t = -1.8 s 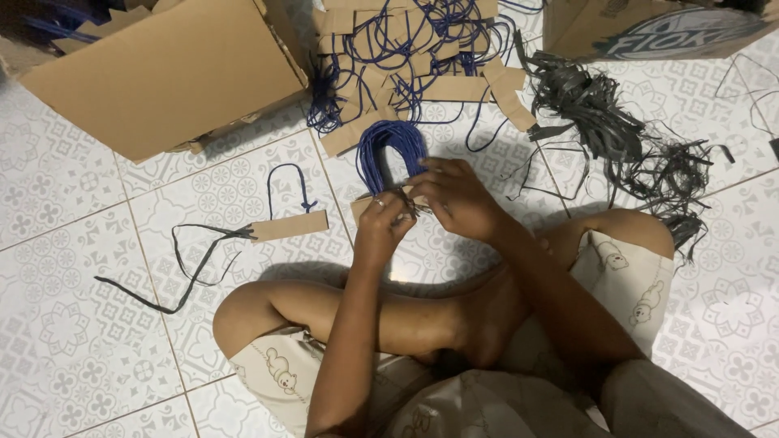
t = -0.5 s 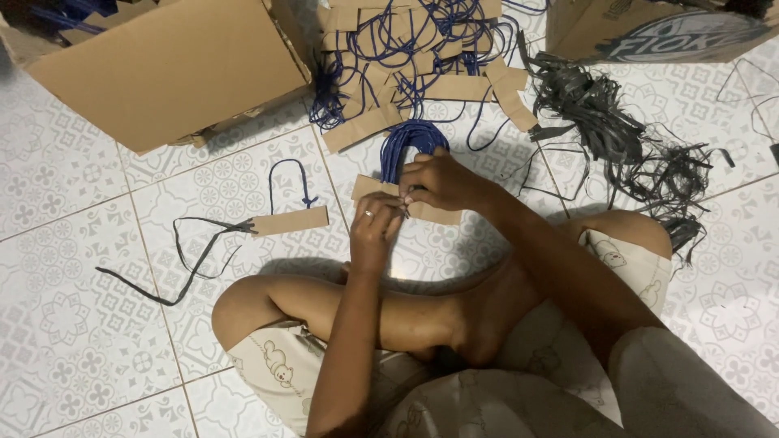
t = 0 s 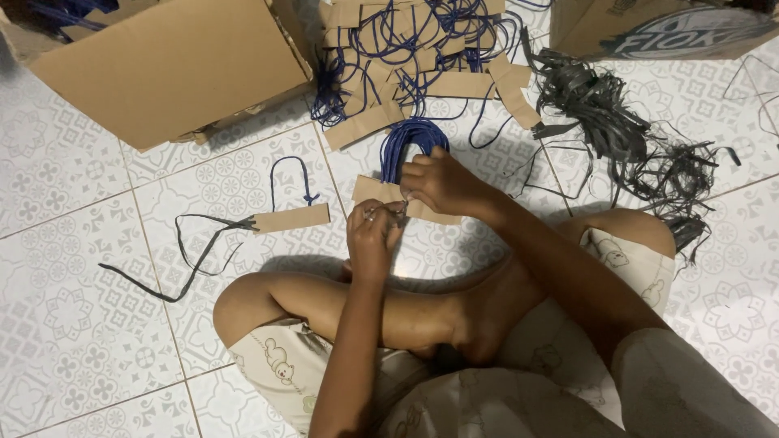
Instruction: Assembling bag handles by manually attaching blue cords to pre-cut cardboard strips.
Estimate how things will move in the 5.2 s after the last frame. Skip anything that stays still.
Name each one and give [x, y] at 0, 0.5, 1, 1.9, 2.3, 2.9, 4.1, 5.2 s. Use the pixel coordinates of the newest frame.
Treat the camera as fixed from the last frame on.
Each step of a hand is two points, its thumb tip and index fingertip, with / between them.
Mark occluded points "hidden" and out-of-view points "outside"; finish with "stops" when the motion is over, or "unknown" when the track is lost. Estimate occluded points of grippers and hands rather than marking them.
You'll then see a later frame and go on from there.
tied bundle of blue cord handles: [407, 173] [407, 173] [406, 169] [410, 174] [408, 174] [417, 172] [401, 179] [429, 204]
left hand: [405, 216]/[396, 226] [402, 231]/[395, 236] [392, 228]/[385, 236] [400, 234]/[395, 236] [399, 233]/[398, 234] [393, 219]/[378, 219] [394, 187]/[402, 190] [353, 200]/[375, 203]
right hand: [406, 198]/[412, 192] [404, 193]/[403, 185] [402, 216]/[406, 212] [413, 201]/[409, 191] [408, 205]/[419, 200] [469, 143]/[481, 119] [428, 133]/[422, 151] [499, 146]/[472, 170]

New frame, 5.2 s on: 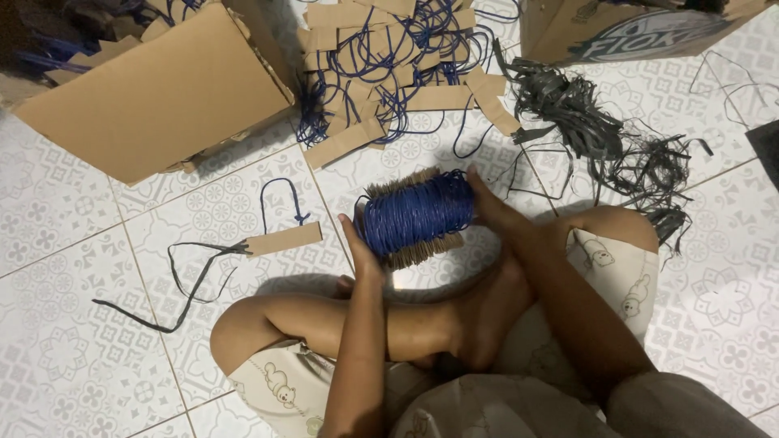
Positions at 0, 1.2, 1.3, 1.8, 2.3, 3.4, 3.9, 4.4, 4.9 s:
tied bundle of blue cord handles: [414, 217] [416, 214] [414, 215] [412, 204] [412, 206] [416, 205] [416, 206] [416, 204] [435, 186]
left hand: [339, 219]/[362, 220] [349, 193]/[373, 191] [366, 216]/[358, 206] [392, 242]/[389, 235] [395, 235]/[388, 226] [419, 235]/[401, 229] [425, 245]/[391, 220] [367, 207]/[380, 203] [369, 188]/[375, 161]
right hand: [475, 156]/[453, 181] [473, 150]/[445, 168] [477, 152]/[459, 165] [440, 221]/[440, 186] [438, 214]/[437, 202] [422, 228]/[430, 202] [436, 226]/[442, 194] [470, 148]/[446, 170] [480, 169]/[449, 188]

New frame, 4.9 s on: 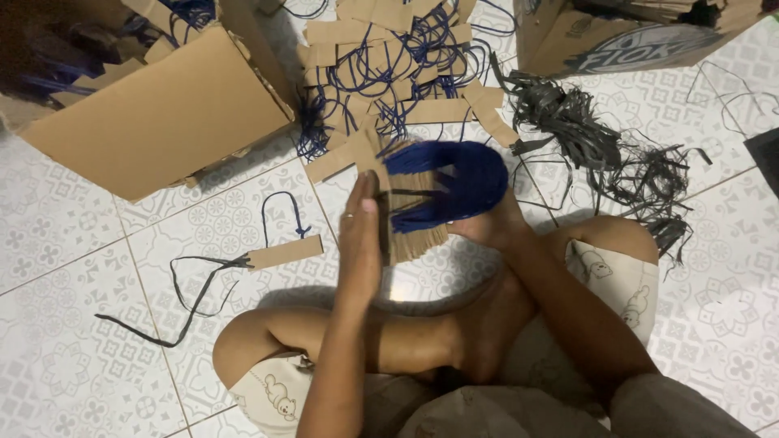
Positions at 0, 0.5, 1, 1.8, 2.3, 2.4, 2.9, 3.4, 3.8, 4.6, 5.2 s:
tied bundle of blue cord handles: [432, 192] [413, 242] [418, 224] outside outside outside outside outside outside outside outside
left hand: [365, 196]/[372, 169] [345, 256]/[382, 241] [392, 243]/[421, 228] outside outside outside outside outside outside [526, 11]/outside [384, 204]/[380, 196]
right hand: [479, 176]/[448, 194] [468, 200]/[437, 212] [538, 205]/[507, 192] outside outside outside outside outside outside [705, 21]/outside [417, 162]/[414, 151]

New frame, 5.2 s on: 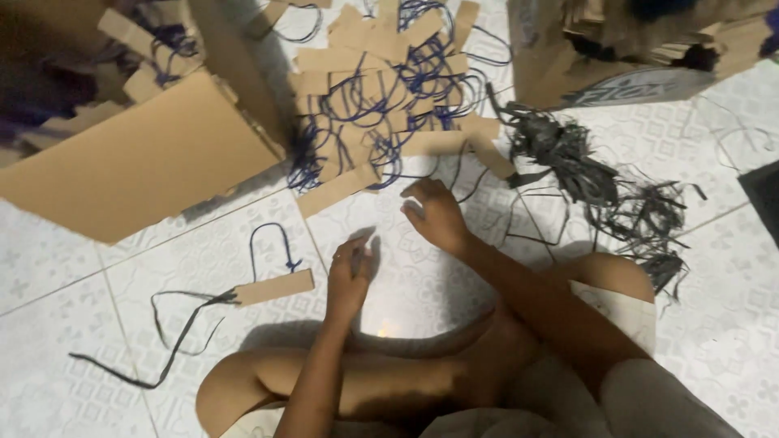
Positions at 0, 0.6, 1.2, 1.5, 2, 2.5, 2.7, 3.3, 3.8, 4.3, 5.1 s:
cardboard strip with blue cord loop: [337, 190] [329, 195] [355, 239] [383, 261] [396, 269] [392, 273] [393, 270] [397, 267] [394, 263] stops
left hand: [369, 252]/[366, 241] [320, 228]/[308, 230] [325, 252]/[321, 250] [365, 283]/[347, 260] [401, 316]/[389, 279] [412, 315]/[389, 284] [426, 316]/[407, 279] [436, 307]/[410, 277] [437, 307]/[418, 264] [437, 302]/[417, 265] [360, 284]/[341, 264]
right hand: [404, 207]/[402, 195] [366, 192]/[362, 187] [394, 217]/[402, 208] [403, 244]/[411, 217] [393, 294]/[397, 263] [410, 296]/[415, 266] [417, 272]/[419, 262] [409, 228]/[402, 218] [386, 219]/[378, 209] [413, 222]/[411, 221] [573, 261]/[596, 263]

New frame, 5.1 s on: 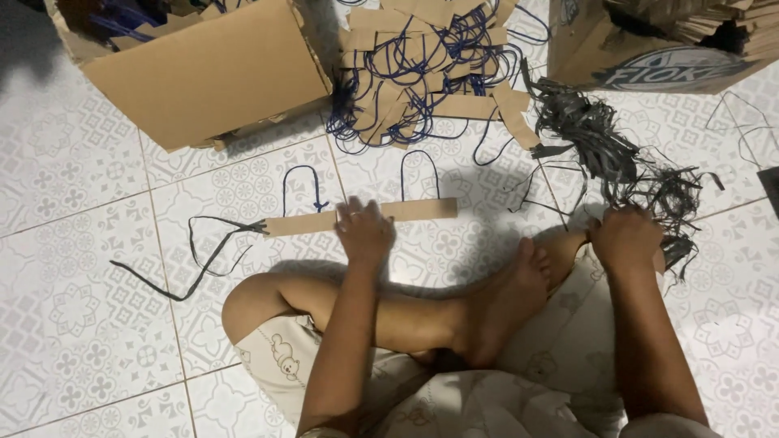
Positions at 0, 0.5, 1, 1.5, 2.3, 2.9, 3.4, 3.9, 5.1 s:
cardboard strip with blue cord loop: [514, 122] [514, 122] [514, 122] [513, 120] [429, 217] [426, 197] [424, 203] [427, 209] [431, 206]
left hand: [388, 222]/[371, 202] [440, 232]/[435, 203] [451, 237]/[438, 206] [446, 223]/[438, 195] [415, 207]/[400, 173] [366, 189]/[401, 172] [391, 186]/[393, 176] [387, 181]/[393, 175] [408, 199]/[385, 170]
right hand: [595, 218]/[617, 223] [540, 211]/[553, 210] [409, 174]/[401, 161] [495, 156]/[497, 154] [477, 171]/[477, 172] [448, 169]/[442, 163] [448, 178]/[442, 177] stops

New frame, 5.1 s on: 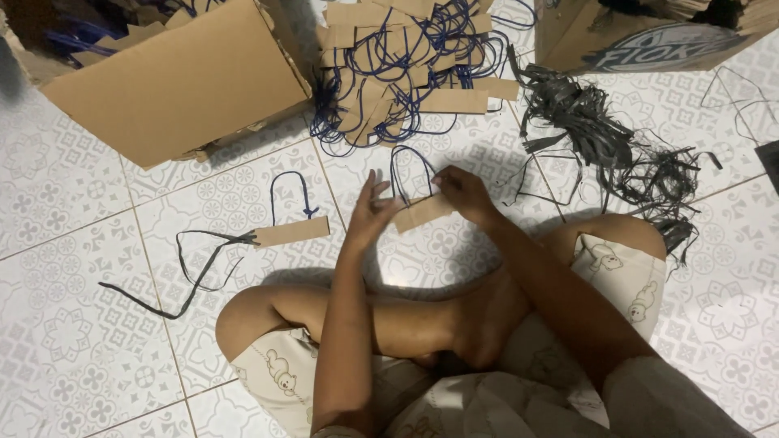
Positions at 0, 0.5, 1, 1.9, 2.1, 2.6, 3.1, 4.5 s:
left hand: [399, 202]/[373, 173] [406, 226]/[409, 206] [398, 225]/[398, 206] [397, 222]/[401, 206] [416, 222]/[412, 203] [446, 242]/[430, 209] [449, 247]/[430, 210] [390, 225]/[394, 211]
right hand: [438, 183]/[435, 181] [425, 203]/[427, 182] [437, 207]/[433, 194] [442, 210]/[434, 196] [441, 214]/[435, 201] [429, 200]/[426, 194] [416, 174]/[407, 168] [447, 225]/[441, 201]

